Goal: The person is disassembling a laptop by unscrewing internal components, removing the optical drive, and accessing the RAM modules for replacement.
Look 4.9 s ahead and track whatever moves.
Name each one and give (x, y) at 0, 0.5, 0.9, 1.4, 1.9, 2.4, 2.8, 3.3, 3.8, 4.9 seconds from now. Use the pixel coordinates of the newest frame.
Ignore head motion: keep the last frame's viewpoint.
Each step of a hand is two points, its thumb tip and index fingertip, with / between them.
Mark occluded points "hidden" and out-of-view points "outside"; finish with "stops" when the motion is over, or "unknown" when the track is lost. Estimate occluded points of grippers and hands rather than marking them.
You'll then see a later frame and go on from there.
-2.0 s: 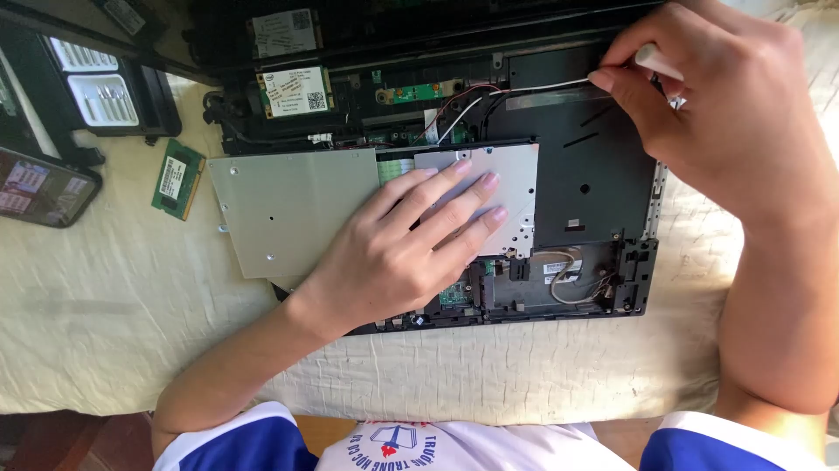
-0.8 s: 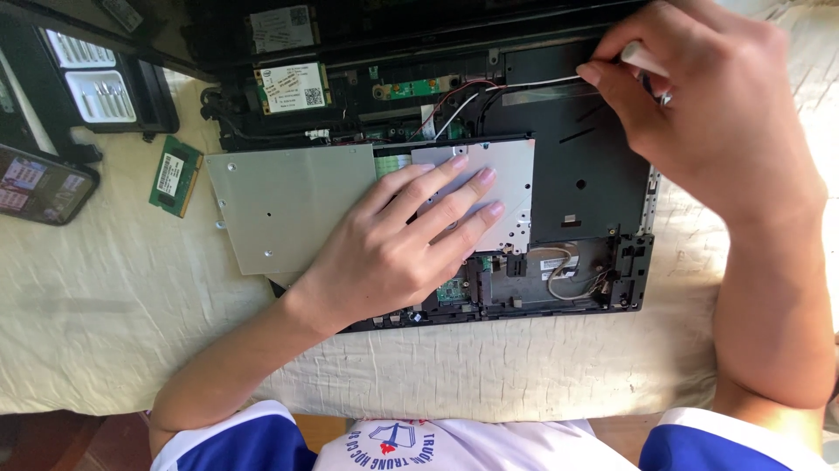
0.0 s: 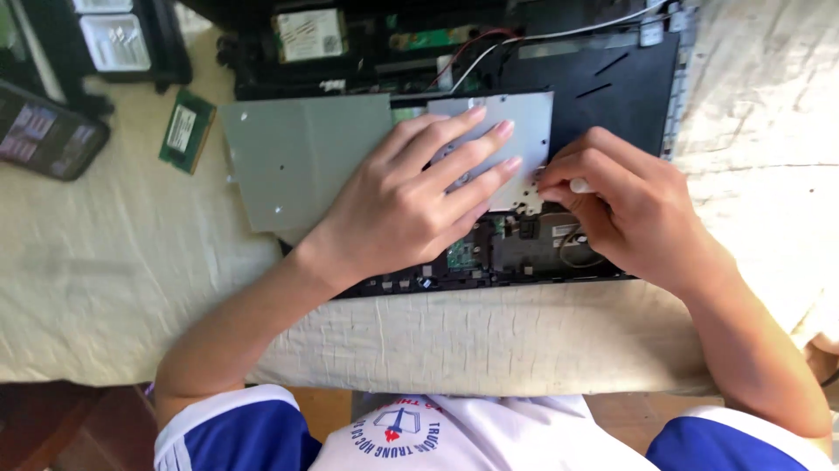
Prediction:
white precision screwdriver: (581, 186) (577, 170) (581, 168) (649, 142) (622, 181) (620, 174) (625, 156) (622, 154) (620, 154) (562, 173)
left hand: (494, 189)/(513, 166) (490, 189)/(511, 165) (493, 189)/(510, 166) (496, 185)/(512, 163) (493, 183)/(514, 161) (491, 184)/(513, 163) (494, 184)/(515, 162) (489, 183)/(513, 162) (491, 184)/(512, 162) (492, 185)/(542, 167)
right hand: (557, 176)/(551, 189) (553, 159)/(546, 168) (552, 161)/(544, 174) (626, 119)/(576, 135) (571, 177)/(598, 175) (568, 168)/(597, 170) (577, 167)/(601, 152) (569, 160)/(597, 157) (565, 160)/(596, 161) (566, 186)/(592, 175)

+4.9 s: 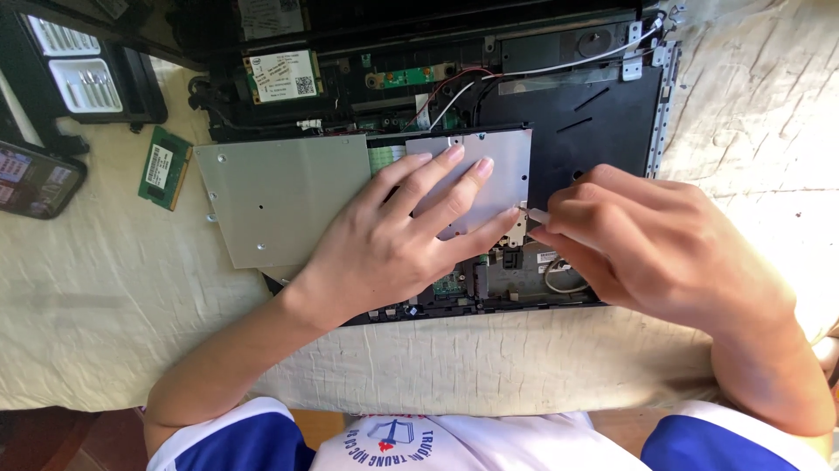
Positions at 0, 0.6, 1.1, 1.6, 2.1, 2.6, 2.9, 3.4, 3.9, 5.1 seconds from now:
white precision screwdriver: (541, 217) (540, 217) (532, 218) (531, 218) (559, 246) (559, 225) (526, 215) (521, 212) (531, 213) (778, 188)
right hand: (546, 229)/(570, 221) (532, 227)/(549, 195) (533, 230)/(529, 185) (532, 222)/(529, 185) (542, 242)/(544, 212) (554, 226)/(547, 178) (533, 210)/(530, 173) (530, 218)/(533, 215) (532, 218)/(545, 206) (736, 171)/(735, 118)

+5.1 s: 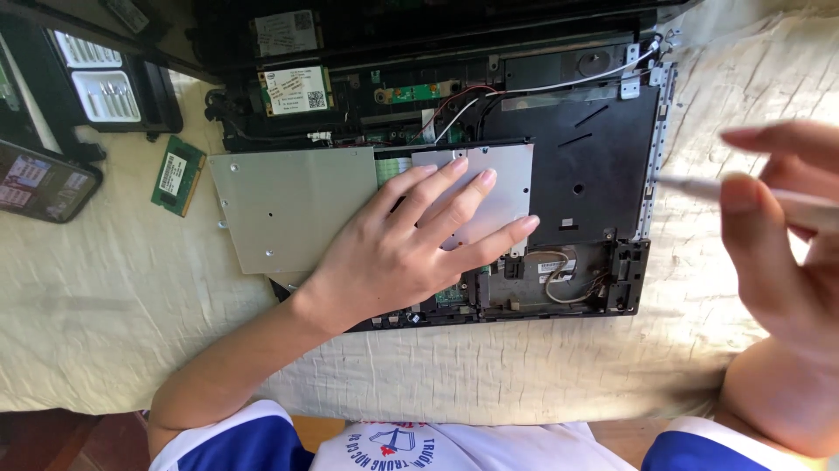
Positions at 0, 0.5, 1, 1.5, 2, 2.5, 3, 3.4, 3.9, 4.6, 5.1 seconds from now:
white precision screwdriver: (773, 203) (704, 142) (690, 146) (610, 245) (598, 293) (578, 263) (696, 247) (691, 181) (689, 184) (627, 256) (634, 246)
left hand: (489, 228)/(533, 221) (482, 232)/(521, 210) (485, 226)/(510, 214) (488, 231)/(509, 213) (483, 232)/(509, 211) (482, 230)/(503, 213) (483, 232)/(510, 217) stops
right hand: (732, 185)/(731, 135) (684, 136)/(695, 112) (671, 144)/(684, 117) (608, 225)/(609, 252) (571, 269)/(527, 225) (569, 254)/(523, 228) (691, 242)/(629, 200) (700, 169)/(655, 140) (693, 169)/(652, 145) (609, 246)/(536, 215) (629, 302)/(596, 241)

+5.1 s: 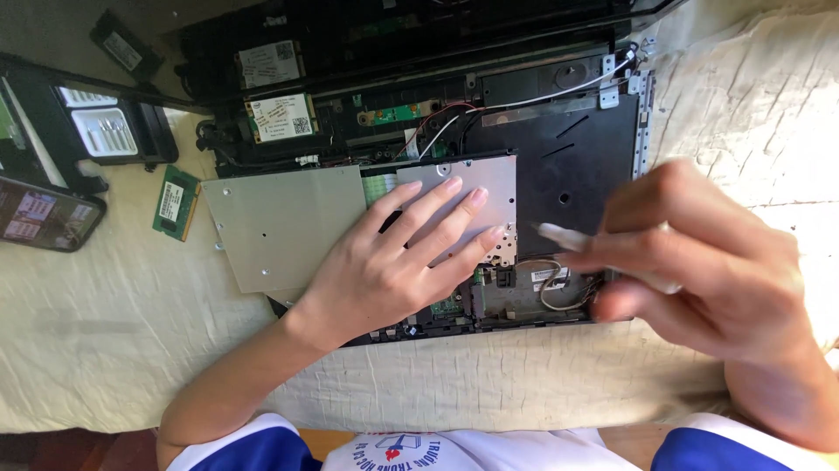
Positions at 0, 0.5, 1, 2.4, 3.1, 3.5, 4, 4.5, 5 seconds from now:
white precision screwdriver: (608, 255) (573, 247) (569, 258) (582, 260) (567, 264) (568, 266) (562, 264) (624, 235) (674, 122)
right hand: (604, 312)/(573, 251) (565, 237)/(517, 207) (560, 247)/(510, 219) (563, 287)/(568, 252) (549, 294)/(537, 255) (553, 294)/(536, 255) (548, 291)/(533, 255) (621, 281)/(591, 224) (649, 128)/(656, 97)

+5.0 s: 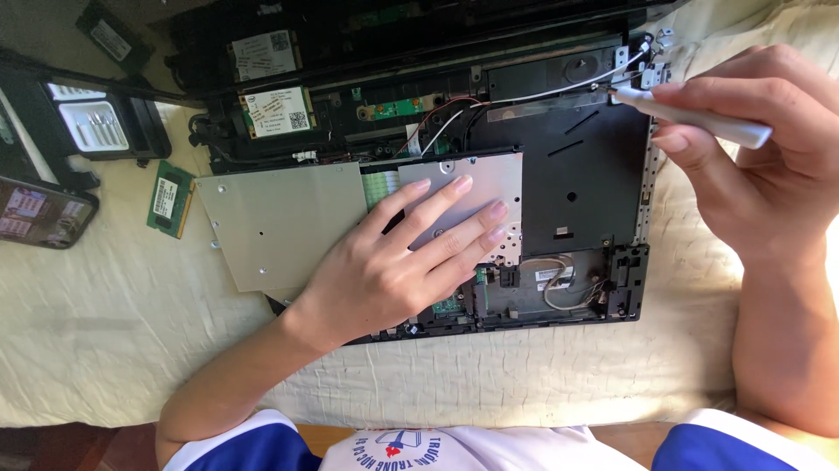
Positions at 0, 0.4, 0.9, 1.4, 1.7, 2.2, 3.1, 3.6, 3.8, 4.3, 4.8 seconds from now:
white precision screwdriver: (690, 118) (680, 105) (673, 100) (669, 95) (662, 92) (658, 98) (663, 102) (702, 98) (694, 80) (691, 111) (573, 191)
right hand: (663, 124)/(671, 92) (655, 115)/(662, 82) (651, 110)/(655, 78) (648, 104)/(651, 71) (644, 102)/(643, 71) (640, 103)/(636, 75) (656, 111)/(641, 81) (718, 93)/(685, 76) (700, 73)/(677, 59) (700, 117)/(670, 93) (536, 208)/(547, 172)

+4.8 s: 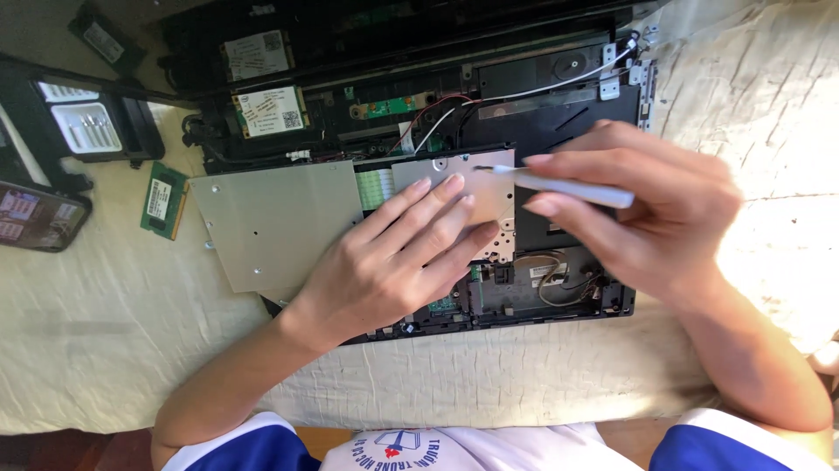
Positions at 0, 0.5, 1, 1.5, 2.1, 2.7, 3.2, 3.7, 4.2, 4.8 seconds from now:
white precision screwdriver: (561, 184) (512, 181) (507, 181) (506, 179) (626, 200) (429, 168) hidden hidden hidden hidden
left hand: (472, 245)/(498, 223) (472, 246)/(488, 225) (467, 241)/(484, 228) (468, 238)/(487, 223) (475, 240)/(487, 227) (472, 242)/(472, 233) (475, 244)/(471, 233) (474, 245)/(474, 233) (461, 240)/(461, 241) (473, 244)/(463, 237)
right hand: (525, 202)/(535, 167) (489, 180)/(490, 169) (488, 181)/(484, 167) (494, 175)/(484, 165) (612, 207)/(626, 174) (442, 150)/(495, 166) (434, 155)/(477, 166) (434, 154)/(480, 177) (475, 173)/(427, 171) (450, 171)/(444, 171)

